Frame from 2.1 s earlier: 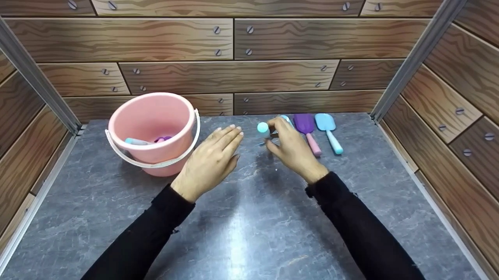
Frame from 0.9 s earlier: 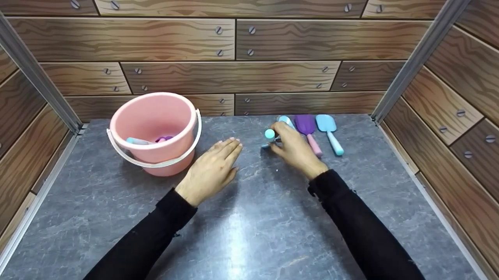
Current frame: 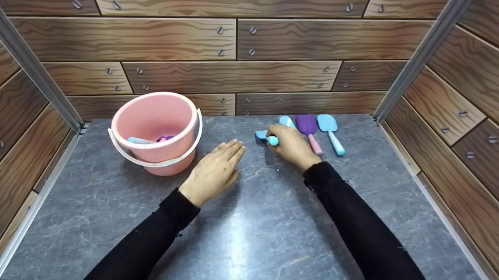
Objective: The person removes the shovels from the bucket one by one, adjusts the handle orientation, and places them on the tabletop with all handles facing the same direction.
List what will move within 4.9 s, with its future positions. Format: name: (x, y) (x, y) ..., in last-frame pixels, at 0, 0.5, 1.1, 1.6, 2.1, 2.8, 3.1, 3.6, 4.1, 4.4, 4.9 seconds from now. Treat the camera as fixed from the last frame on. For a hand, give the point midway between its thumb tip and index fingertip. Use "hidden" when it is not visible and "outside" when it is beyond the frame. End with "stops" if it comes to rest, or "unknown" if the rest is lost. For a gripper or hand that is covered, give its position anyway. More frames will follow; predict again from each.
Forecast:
left hand: (249, 163) (251, 163) (250, 164) (250, 165) (250, 167) (245, 156) (238, 145) (223, 132) (200, 122) (189, 120) (174, 119)
right hand: (277, 146) (277, 144) (273, 151) (272, 158) (268, 157) (266, 140) (265, 138) (264, 142) (261, 150) (257, 155) (249, 166)

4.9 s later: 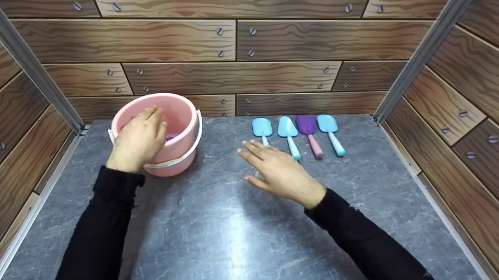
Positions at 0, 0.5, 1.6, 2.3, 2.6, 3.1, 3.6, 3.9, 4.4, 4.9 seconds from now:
light blue pointed shovel: hidden hidden hidden (154, 142) (153, 139) (150, 130) (144, 126) (145, 124) (151, 117) (156, 114)
left hand: (174, 120) (167, 136) (164, 152) (166, 148) (166, 144) (161, 130) (159, 116) (160, 113) (165, 109) (169, 107)
right hand: (249, 167) (244, 178) (241, 182) (241, 179) (242, 178) (242, 175) (243, 174) (244, 173) (246, 171) (248, 170)

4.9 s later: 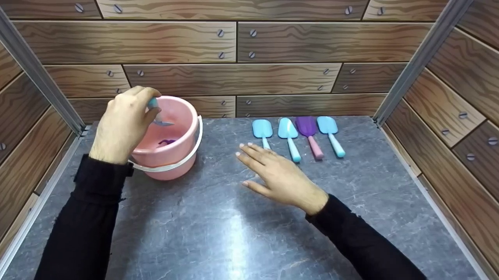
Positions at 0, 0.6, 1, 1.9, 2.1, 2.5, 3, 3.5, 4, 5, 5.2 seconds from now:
light blue pointed shovel: (157, 115) (163, 111) (173, 110) (200, 112) (205, 115) (216, 124) (224, 136) (231, 145) (235, 150) (235, 144) (236, 143)
left hand: (169, 108) (174, 107) (182, 110) (210, 122) (215, 126) (224, 135) (228, 143) (237, 151) (241, 155) (242, 162) (243, 163)
right hand: (248, 171) (250, 169) (252, 168) (258, 167) (259, 167) (263, 169) (266, 171) (268, 173) (272, 174) (276, 175) (277, 175)

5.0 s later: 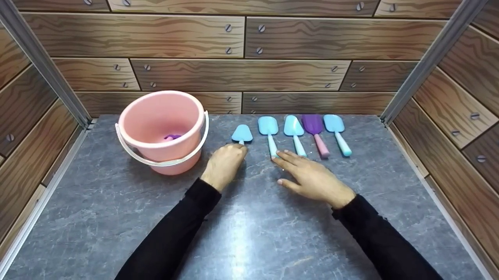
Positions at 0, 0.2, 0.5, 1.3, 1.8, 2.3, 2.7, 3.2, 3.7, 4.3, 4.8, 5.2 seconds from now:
left hand: (247, 158) (248, 159) (251, 161) (256, 156) (256, 140) (239, 127) (223, 122) (198, 121) (187, 130) (185, 143) stops
right hand: (282, 172) (283, 172) (283, 172) (282, 170) (281, 169) (278, 168) (274, 168) (268, 168) (261, 172) (254, 179) stops

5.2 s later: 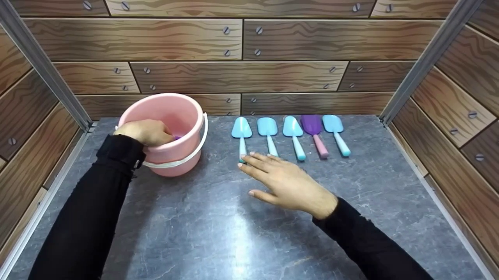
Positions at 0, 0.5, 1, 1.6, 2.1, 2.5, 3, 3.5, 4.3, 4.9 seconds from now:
purple shovel with pink handle: (175, 138) (166, 138) (162, 129) (163, 121) (165, 112) (166, 104) (166, 93) (178, 94) (204, 104) (224, 117)
left hand: (182, 148) (173, 143) (172, 128) (173, 123) (174, 117) (175, 112) (173, 104) (185, 106) (212, 116) (226, 129)

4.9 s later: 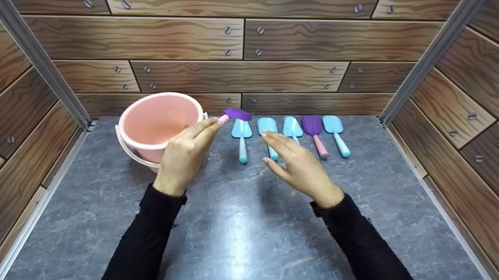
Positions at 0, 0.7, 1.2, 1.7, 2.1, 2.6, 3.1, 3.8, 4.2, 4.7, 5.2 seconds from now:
purple shovel with pink handle: (225, 117) (246, 136) (261, 152) (263, 151) (261, 158) (265, 162) (271, 161) (281, 181) (281, 186) (280, 196) (281, 196)
left hand: (227, 129) (244, 147) (261, 162) (260, 156) (266, 165) (270, 169) (267, 165) (264, 172) (264, 174) (263, 176) (262, 177)
right hand: (270, 151) (273, 148) (270, 155) (273, 155) (270, 161) (270, 166) (281, 168) (289, 191) (289, 202) (287, 218) (287, 225)

